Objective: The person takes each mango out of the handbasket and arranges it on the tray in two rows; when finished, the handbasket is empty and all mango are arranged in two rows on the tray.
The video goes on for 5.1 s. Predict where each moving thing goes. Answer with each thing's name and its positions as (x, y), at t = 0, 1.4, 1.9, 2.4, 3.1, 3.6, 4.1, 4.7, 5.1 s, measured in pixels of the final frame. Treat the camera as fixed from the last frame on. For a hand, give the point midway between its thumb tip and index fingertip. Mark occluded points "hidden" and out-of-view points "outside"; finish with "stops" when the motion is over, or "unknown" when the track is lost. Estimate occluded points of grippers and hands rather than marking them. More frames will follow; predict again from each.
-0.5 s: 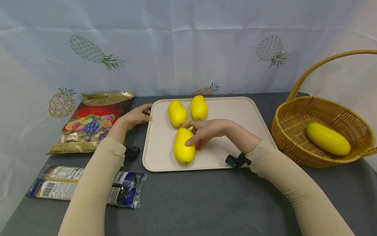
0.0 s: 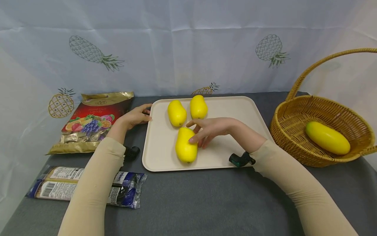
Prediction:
yellow mango with green tip: (328, 138) (328, 138) (328, 138) (328, 138) (328, 138) (328, 138) (322, 135) (314, 132) (307, 130)
right hand: (188, 134) (232, 107) (263, 92) (290, 90) (305, 103) (314, 115) unknown

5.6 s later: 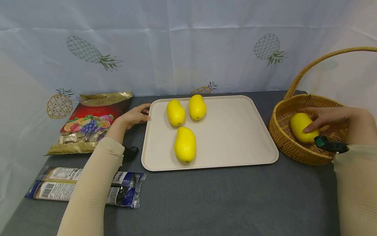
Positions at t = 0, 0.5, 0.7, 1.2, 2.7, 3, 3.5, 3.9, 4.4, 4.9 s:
yellow mango with green tip: (305, 128) (304, 127) (303, 126) (298, 110) (231, 117) (225, 120) (216, 128) (211, 133) (209, 137) (208, 140)
right hand: (304, 118) (302, 118) (302, 117) (297, 102) (229, 111) (222, 114) (213, 122) (208, 127) (206, 131) (204, 134)

